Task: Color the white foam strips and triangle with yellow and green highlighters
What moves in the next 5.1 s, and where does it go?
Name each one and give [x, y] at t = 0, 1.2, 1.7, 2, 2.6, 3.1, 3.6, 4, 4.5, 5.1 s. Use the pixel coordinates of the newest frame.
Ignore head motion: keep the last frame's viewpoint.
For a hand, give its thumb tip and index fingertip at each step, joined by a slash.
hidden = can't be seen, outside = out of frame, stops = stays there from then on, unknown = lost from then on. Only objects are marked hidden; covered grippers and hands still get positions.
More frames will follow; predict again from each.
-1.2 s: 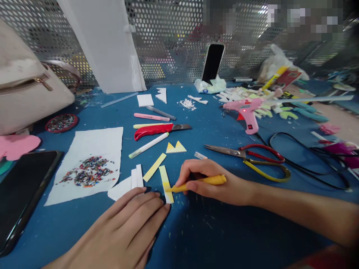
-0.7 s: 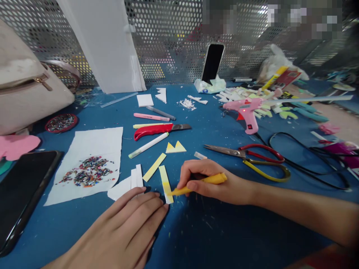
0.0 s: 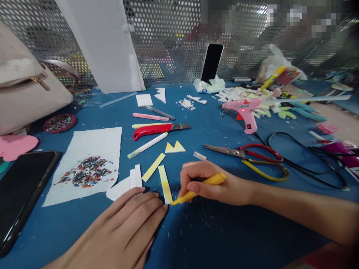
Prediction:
yellow highlighter: [199, 189] [200, 187] [199, 182] [200, 184] [202, 192] [200, 196] [203, 192] [212, 181] [209, 191] [206, 194]
yellow and green foam strip: [165, 185] [165, 185] [165, 185] [165, 185] [165, 185] [164, 187] [166, 194] [163, 200] [160, 209] [165, 211]
left hand: [158, 231]/[171, 213] [160, 232]/[170, 212] [157, 228]/[170, 210] [152, 229]/[169, 211] [146, 215]/[163, 192] [150, 197]/[165, 168] [150, 198]/[165, 170] [150, 199]/[160, 173] [151, 210]/[163, 185] [163, 235]/[164, 182]
right hand: [183, 189]/[183, 197] [184, 179]/[186, 193] [185, 178]/[185, 191] [185, 178]/[185, 191] [187, 191]/[190, 198] [185, 195]/[188, 203] [187, 184]/[189, 200] [200, 163]/[200, 187] [196, 182]/[188, 193] [193, 190]/[189, 196]

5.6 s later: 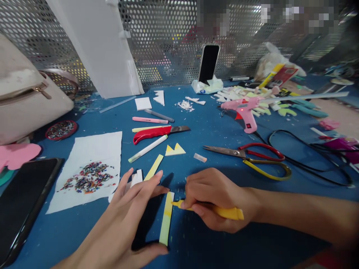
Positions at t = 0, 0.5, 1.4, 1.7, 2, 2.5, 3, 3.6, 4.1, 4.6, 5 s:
yellow highlighter: [206, 209] [207, 204] [207, 203] [207, 208] [206, 205] [203, 200] [205, 199] [206, 209] [205, 214] [203, 204] [204, 212]
left hand: [162, 235]/[160, 175] [166, 237]/[160, 176] [169, 237]/[163, 177] [168, 237]/[163, 178] [167, 237]/[163, 178] [169, 238]/[163, 176] [168, 236]/[163, 177] [168, 237]/[163, 178] [165, 235]/[164, 177] [167, 236]/[164, 177] [167, 238]/[163, 177]
right hand: [194, 209]/[193, 216] [195, 200]/[199, 210] [196, 200]/[199, 211] [195, 200]/[199, 210] [195, 201]/[202, 212] [193, 197]/[200, 205] [194, 196]/[199, 206] [195, 201]/[200, 211] [194, 207]/[201, 218] [191, 199]/[203, 209] [193, 207]/[199, 219]

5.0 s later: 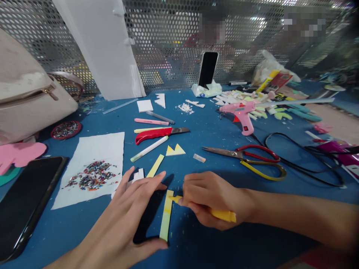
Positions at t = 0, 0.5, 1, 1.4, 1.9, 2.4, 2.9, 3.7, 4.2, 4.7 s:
yellow highlighter: [203, 208] [199, 202] [201, 202] [202, 199] [202, 206] [206, 227] [205, 204] [208, 205] [206, 226] [208, 223]
right hand: [192, 203]/[198, 214] [187, 196]/[194, 205] [187, 195]/[197, 203] [191, 194]/[197, 202] [191, 200]/[195, 209] [193, 222]/[201, 233] [195, 201]/[200, 210] [197, 201]/[198, 211] [194, 220]/[200, 229] [197, 218]/[202, 229]

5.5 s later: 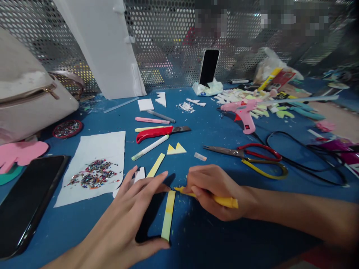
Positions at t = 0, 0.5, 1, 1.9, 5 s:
yellow highlighter: [205, 196] [206, 213] [202, 207] [209, 176] [209, 180]
left hand: [170, 235]/[165, 174] [169, 234]/[165, 175] [170, 235]/[166, 175] [169, 233]/[168, 177] outside/[148, 267]
right hand: [195, 191]/[199, 202] [195, 213]/[196, 220] [188, 206]/[189, 214] [201, 161]/[196, 179] [199, 166]/[192, 182]

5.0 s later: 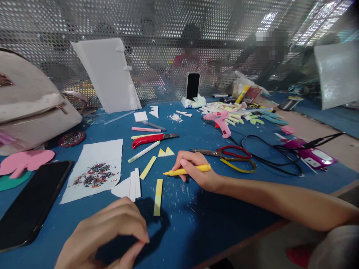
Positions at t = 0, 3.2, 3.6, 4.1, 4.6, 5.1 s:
yellow highlighter: [187, 170] [173, 176] [175, 179] [179, 185] [190, 182] [189, 188]
yellow and green foam strip: [158, 197] [159, 195] [159, 196] [160, 198] [162, 205] [162, 205]
right hand: [179, 160]/[176, 173] [166, 193]/[158, 181] [168, 195]/[160, 182] [169, 197]/[167, 188] [171, 184]/[183, 187] [169, 197]/[181, 200]

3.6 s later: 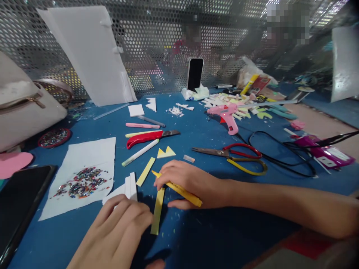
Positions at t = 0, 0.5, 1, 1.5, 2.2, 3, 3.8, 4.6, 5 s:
yellow highlighter: [177, 188] [183, 196] [197, 195] [195, 200] [190, 202] [194, 201] [193, 198] [193, 196] [190, 202]
yellow and green foam strip: [158, 210] [161, 211] [163, 219] stops
right hand: [169, 207]/[160, 192] [170, 211]/[169, 200] [174, 198]/[188, 200] [171, 215]/[185, 215] [171, 217]/[186, 214] [171, 211]/[189, 216] [171, 208]/[189, 215] [175, 208]/[179, 211] [174, 219]/[177, 216]

